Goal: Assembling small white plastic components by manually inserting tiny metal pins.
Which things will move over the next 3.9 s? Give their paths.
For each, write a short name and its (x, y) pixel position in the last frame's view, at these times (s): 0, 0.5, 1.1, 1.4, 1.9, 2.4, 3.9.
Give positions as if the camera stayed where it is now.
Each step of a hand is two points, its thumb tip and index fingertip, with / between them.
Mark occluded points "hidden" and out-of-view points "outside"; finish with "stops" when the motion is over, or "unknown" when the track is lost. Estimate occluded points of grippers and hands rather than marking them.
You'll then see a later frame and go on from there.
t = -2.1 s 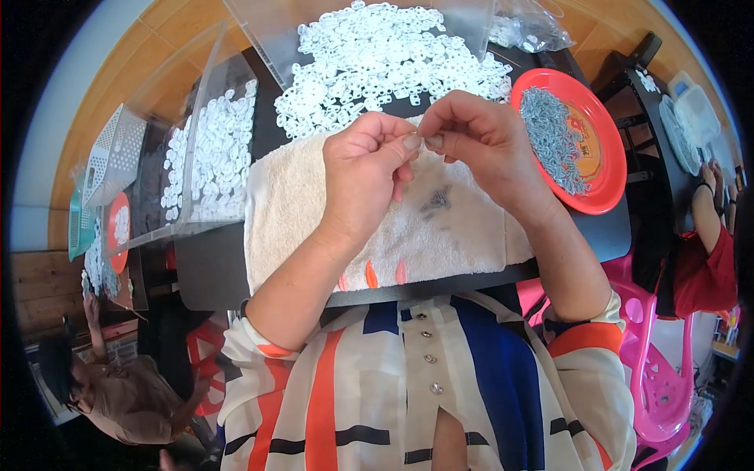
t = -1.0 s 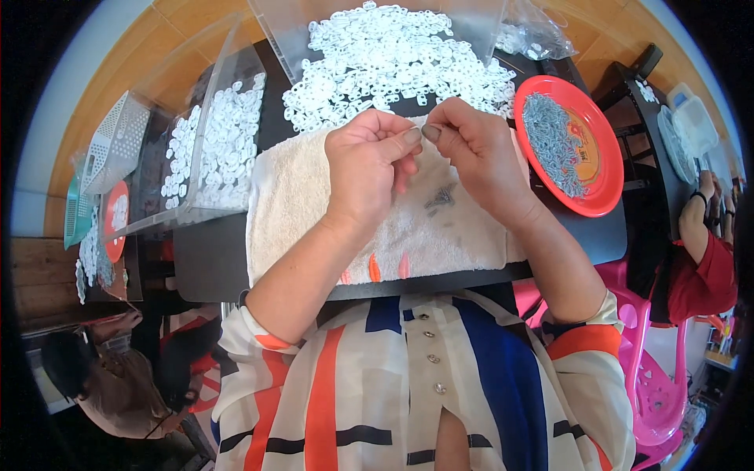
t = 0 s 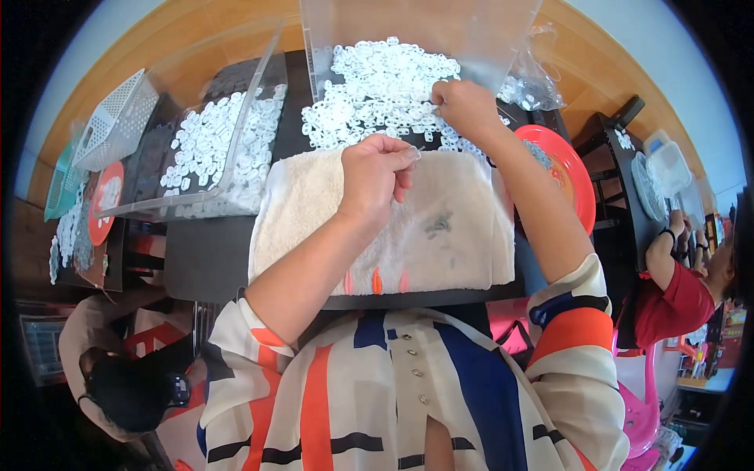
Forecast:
white plastic piece: (417, 152) (408, 143) (412, 146) (416, 152) (427, 158) (424, 153) (431, 159)
white plastic piece: hidden (438, 174) (441, 167) (442, 164) (445, 157) (438, 149) (435, 155)
left hand: (413, 152)/(411, 154) (405, 145)/(401, 145) (408, 149)/(407, 149) (414, 154)/(413, 155) (423, 158)/(422, 159) (418, 152)/(417, 155) (428, 160)/(427, 159)
right hand: (445, 108)/(441, 103) (465, 169)/(458, 161) (432, 172)/(448, 169) (447, 181)/(456, 179) (449, 164)/(451, 168) (445, 146)/(437, 155) (442, 158)/(440, 168)

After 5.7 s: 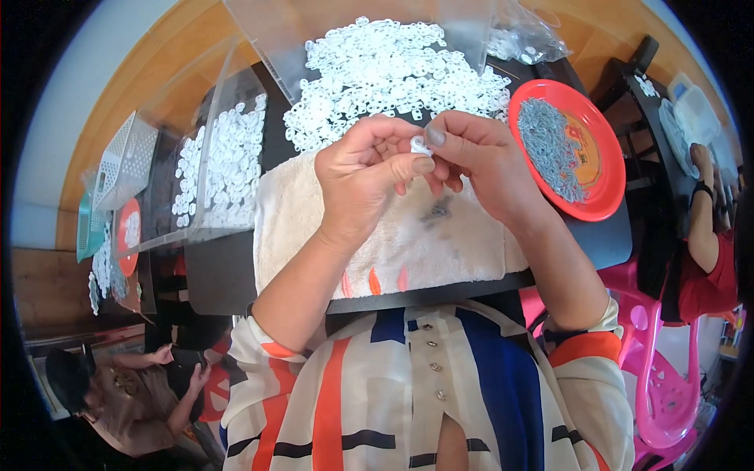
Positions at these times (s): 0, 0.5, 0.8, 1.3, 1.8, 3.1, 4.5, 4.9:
white plastic piece: (419, 147) (197, 72) hidden hidden hidden hidden hidden hidden
white plastic piece: (419, 142) (196, 70) hidden hidden hidden hidden hidden hidden
left hand: (425, 160)/(413, 134) (393, 121)/(393, 121) (384, 119)/(384, 117) (381, 124)/(381, 121) (387, 125)/(387, 123) (409, 141)/(409, 141) stops
right hand: (431, 130)/(429, 156) (215, 73)/(222, 65) (381, 52)/(393, 53) (426, 107)/(427, 106) (426, 117)/(431, 108) (450, 166)/(446, 159) (461, 137)/(448, 131) (459, 147)/(452, 144)

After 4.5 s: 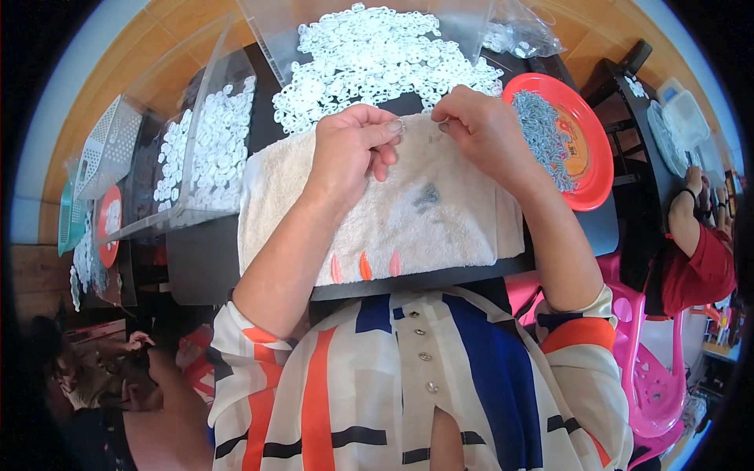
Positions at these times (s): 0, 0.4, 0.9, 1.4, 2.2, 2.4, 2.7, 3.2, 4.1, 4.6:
white plastic piece: (401, 125) (404, 123) (408, 122) (409, 123) (408, 119) (405, 118) (408, 121) (405, 129) (402, 123) (366, 107)
left hand: (399, 125)/(399, 127) (402, 127)/(401, 129) (403, 126)/(406, 129) (405, 124)/(406, 125) (400, 120)/(402, 122) (396, 118)/(398, 120) (403, 123)/(404, 123) (401, 128)/(399, 133) (399, 122)/(398, 126) (361, 108)/(363, 109)
right hand: (454, 122)/(442, 116) (451, 133)/(445, 129) (430, 129)/(425, 123) (425, 127)/(415, 117) (424, 119)/(418, 104) (426, 118)/(424, 111) (423, 120)/(426, 121) (413, 129)/(413, 131) (394, 70)/(395, 66) (433, 99)/(429, 96)

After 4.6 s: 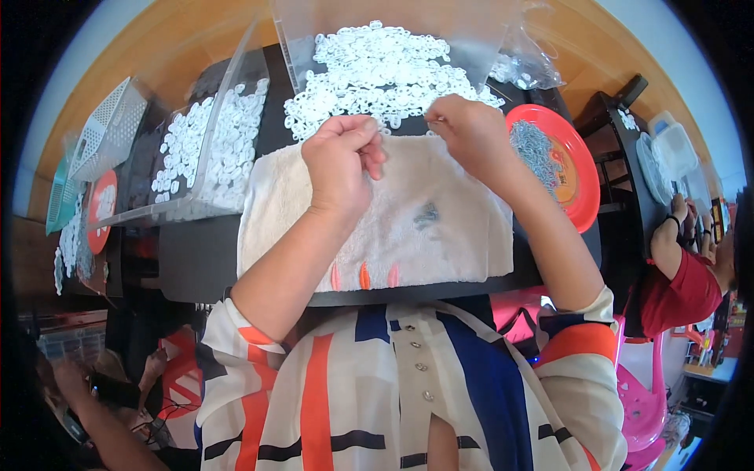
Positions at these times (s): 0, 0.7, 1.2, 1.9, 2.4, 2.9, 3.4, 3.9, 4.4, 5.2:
white plastic piece: (377, 124) (382, 123) (398, 137) (403, 132) (407, 138) (410, 137) (419, 137) (424, 145) (420, 148) (420, 154)
white plastic piece: hidden hidden (449, 159) (425, 126) (417, 131) (415, 131) (423, 130) (425, 137) (421, 145) (421, 151)
left hand: (372, 125)/(374, 126) (379, 124)/(379, 126) (397, 139)/(397, 141) (398, 132)/(399, 134) (400, 137)/(401, 138) (405, 135)/(406, 137) (419, 142)/(416, 127) (428, 153)/(430, 127) (430, 160)/(424, 140) (432, 163)/(423, 148)
right hand: (439, 123)/(435, 120) (437, 131)/(436, 129) (463, 152)/(461, 146) (430, 125)/(430, 131) (424, 129)/(421, 132) (423, 135)/(417, 136) (437, 128)/(429, 138) (440, 134)/(435, 149) (436, 139)/(434, 156) (437, 144)/(436, 162)

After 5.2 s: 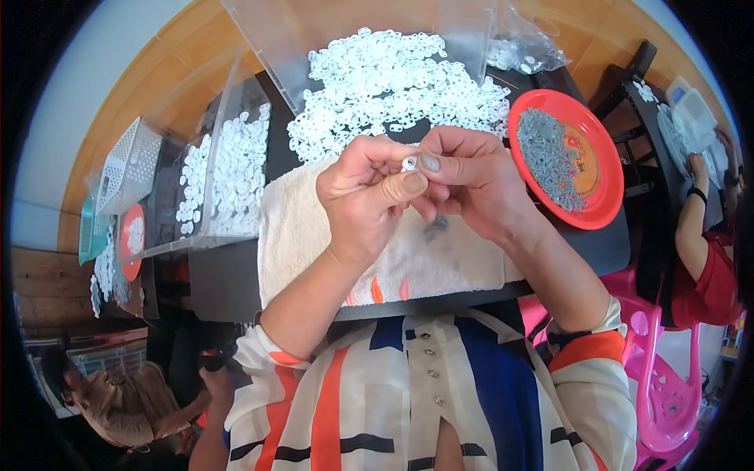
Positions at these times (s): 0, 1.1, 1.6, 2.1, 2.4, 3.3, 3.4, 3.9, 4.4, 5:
white plastic piece: (409, 166) (411, 156) (404, 149) (416, 151) (412, 154) (387, 139) (388, 139) (399, 144) (399, 143) (396, 150)
white plastic piece: (410, 162) (415, 145) hidden hidden hidden hidden hidden hidden hidden (456, 177)
left hand: (421, 175)/(412, 159) (408, 158)/(412, 162) (395, 152)/(399, 157) (413, 159)/(413, 157) (410, 155)/(410, 157) (382, 140)/(382, 140) (384, 141)/(384, 140) (397, 147)/(397, 147) stops
right hand: (425, 154)/(429, 171) (420, 147)/(416, 148) (457, 159)/(456, 158) (432, 145)/(433, 147) (426, 153)/(426, 155) (455, 167)/(455, 161) (456, 170)/(455, 162) (454, 131)/(447, 125) (449, 134)/(446, 128) (508, 216)/(497, 205)

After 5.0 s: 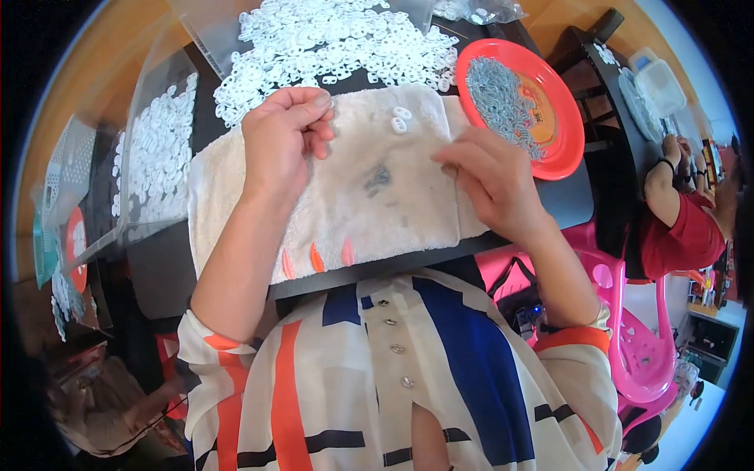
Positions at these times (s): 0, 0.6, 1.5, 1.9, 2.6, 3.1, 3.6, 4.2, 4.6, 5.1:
white plastic piece: (330, 100) (330, 99) (327, 100) (326, 100) (327, 100) (330, 102) (353, 126) (348, 127) (348, 129) (342, 122)
left hand: (324, 96)/(325, 98) (324, 97)/(327, 98) (325, 100)/(325, 98) (320, 100)/(321, 101) (321, 100)/(324, 102) (328, 105)/(328, 105) (350, 132)/(350, 127) (344, 132)/(344, 128) (344, 134)/(345, 130) (339, 127)/(338, 124)
right hand: (461, 165)/(447, 153) (453, 197)/(442, 184) (493, 170)/(487, 171) (508, 160)/(499, 169) (508, 166)/(496, 169) (542, 147)/(488, 145) (651, 193)/(606, 145) (643, 211)/(612, 152) (607, 217)/(616, 162) (594, 216)/(597, 205)

